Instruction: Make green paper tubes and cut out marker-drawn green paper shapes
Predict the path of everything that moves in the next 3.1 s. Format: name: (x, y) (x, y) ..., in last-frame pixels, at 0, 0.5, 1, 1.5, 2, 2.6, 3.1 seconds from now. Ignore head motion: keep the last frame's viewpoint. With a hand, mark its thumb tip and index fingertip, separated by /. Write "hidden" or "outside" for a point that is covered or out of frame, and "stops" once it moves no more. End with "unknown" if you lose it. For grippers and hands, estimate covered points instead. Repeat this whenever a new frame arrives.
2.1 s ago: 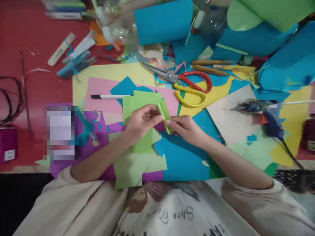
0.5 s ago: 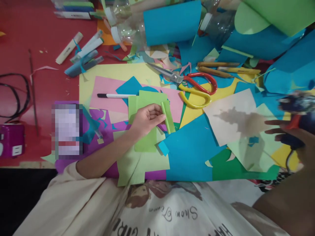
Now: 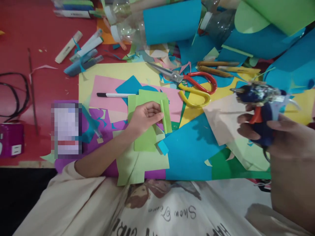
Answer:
rolled green paper tube: (166, 116) (164, 115) (165, 115) (165, 114) (164, 113) (163, 111) (160, 108)
blue hot glue gun: (266, 105) (213, 100) (210, 104) (209, 104) (208, 106) (206, 108) (205, 109)
left hand: (168, 116)/(159, 114) (169, 116)/(159, 112) (168, 117)/(162, 113) (168, 118)/(163, 114) (167, 116)/(162, 113) (165, 112)/(158, 110) (161, 107)/(155, 107)
right hand: (248, 120)/(245, 113) (199, 110)/(201, 116) (192, 114)/(198, 121) (191, 113)/(199, 120) (192, 116)/(197, 121) (191, 119)/(198, 123) (190, 121)/(196, 124)

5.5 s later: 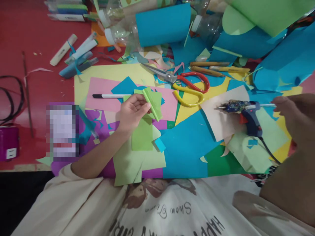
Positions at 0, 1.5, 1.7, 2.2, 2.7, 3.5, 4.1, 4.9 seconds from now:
rolled green paper tube: (153, 105) (164, 116) stops
left hand: (154, 104)/(144, 105) (163, 117)/(158, 117) (163, 117)/(159, 117) (164, 119)/(162, 118) (167, 122)/(166, 117) (162, 117)/(163, 114) (166, 124)/(161, 96) (162, 120)/(156, 90)
right hand: (263, 102)/(268, 108) (167, 120)/(169, 118) (167, 118)/(168, 119) (168, 117)/(167, 118) (169, 119)/(166, 120) (172, 116)/(172, 100) (174, 116)/(175, 98) (173, 116)/(170, 109)

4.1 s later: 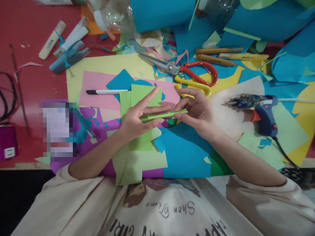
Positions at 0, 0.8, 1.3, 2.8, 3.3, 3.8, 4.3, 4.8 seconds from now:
rolled green paper tube: (166, 115) (166, 113) (166, 112) (164, 114) (163, 108) (172, 92) (167, 93) (167, 93)
small green paper sheet: (145, 97) (145, 97) (145, 97) (145, 97) (145, 97) (145, 97) (150, 103) (166, 121)
left hand: (166, 123)/(161, 91) (162, 119)/(155, 84) (163, 120)/(156, 87) (166, 117)/(167, 115) (161, 110)/(159, 108) (145, 98)/(141, 83) (141, 92)/(137, 94) (157, 110)/(155, 107)
right hand: (175, 114)/(176, 94) (174, 114)/(171, 106) (175, 114)/(172, 111) (174, 116)/(166, 116) (177, 108)/(171, 109) (187, 97)/(192, 99) (189, 98)/(186, 88) (171, 114)/(174, 110)

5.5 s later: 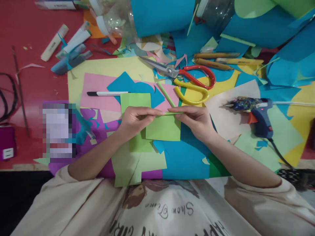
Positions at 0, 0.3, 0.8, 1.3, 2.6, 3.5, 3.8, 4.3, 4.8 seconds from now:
small green paper sheet: (163, 126) (163, 126) (164, 125) (163, 126) (162, 125) (164, 119) (165, 121) (164, 128) (163, 125)
left hand: (156, 115)/(164, 114) (156, 118)/(167, 117) (165, 121)/(165, 115) (164, 119)/(165, 118) (162, 116)/(164, 115) (155, 108)/(158, 104) (156, 112)/(160, 109) (162, 119)/(165, 119) (161, 113)/(163, 111)
right hand: (173, 114)/(166, 112) (170, 114)/(164, 113) (168, 118)/(164, 116) (169, 117)/(165, 120) (170, 116)/(167, 118) (178, 107)/(175, 108) (175, 112)/(172, 111) (171, 118)/(166, 119) (172, 114)/(172, 114)

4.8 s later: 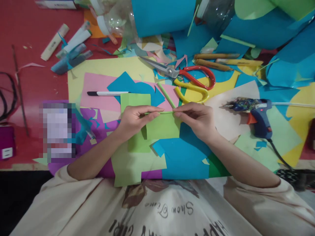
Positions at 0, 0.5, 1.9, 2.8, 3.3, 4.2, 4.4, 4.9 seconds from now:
left hand: (161, 113)/(163, 112) (160, 114)/(162, 111) (164, 116)/(159, 119) (164, 118)/(165, 116) (162, 115)/(164, 114) stops
right hand: (173, 114)/(172, 114) (171, 115)/(173, 113) (169, 117)/(169, 118) (168, 118)/(169, 119) (173, 111)/(171, 115) (169, 117)/(167, 116) (171, 115)/(167, 110) (171, 117)/(167, 114)

